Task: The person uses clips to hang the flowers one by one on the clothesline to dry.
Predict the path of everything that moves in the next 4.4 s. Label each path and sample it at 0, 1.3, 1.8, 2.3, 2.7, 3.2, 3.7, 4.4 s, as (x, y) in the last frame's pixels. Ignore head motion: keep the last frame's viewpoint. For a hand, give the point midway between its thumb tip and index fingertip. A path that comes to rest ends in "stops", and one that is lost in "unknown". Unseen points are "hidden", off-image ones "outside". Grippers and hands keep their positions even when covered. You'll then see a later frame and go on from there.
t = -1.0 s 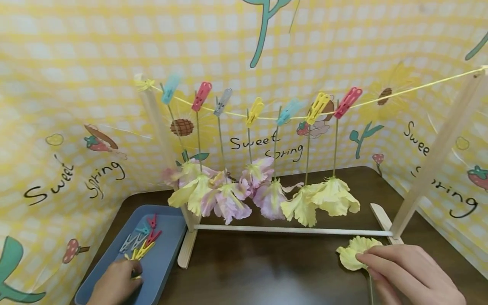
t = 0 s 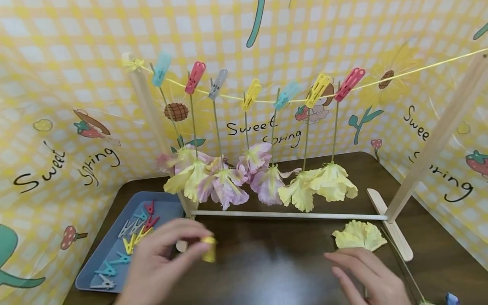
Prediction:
yellow flower with stem: (359, 237) (359, 237) (361, 238) (398, 304) outside (341, 304) (342, 304) (367, 303)
yellow clothes clip: (209, 249) (417, 302) (421, 299) outside outside outside (481, 304) (476, 288)
left hand: (202, 238) (358, 275) (349, 279) (383, 270) (353, 271) (339, 275) (339, 276) (370, 260)
right hand: (321, 262) (401, 296) (404, 298) unknown

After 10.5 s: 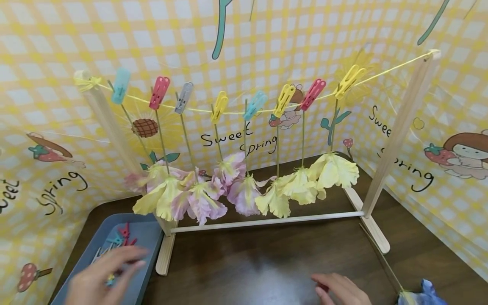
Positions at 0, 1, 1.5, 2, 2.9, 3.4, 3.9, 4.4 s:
blue flower with stem: (421, 295) (421, 295) outside outside outside (403, 192) (390, 175) (386, 170)
light blue clothes clip: hidden (404, 289) outside outside outside (480, 199) (439, 86) (409, 56)
left hand: (145, 256) (349, 255) (387, 272) (385, 270) (398, 263) (388, 151) (371, 135) (370, 134)

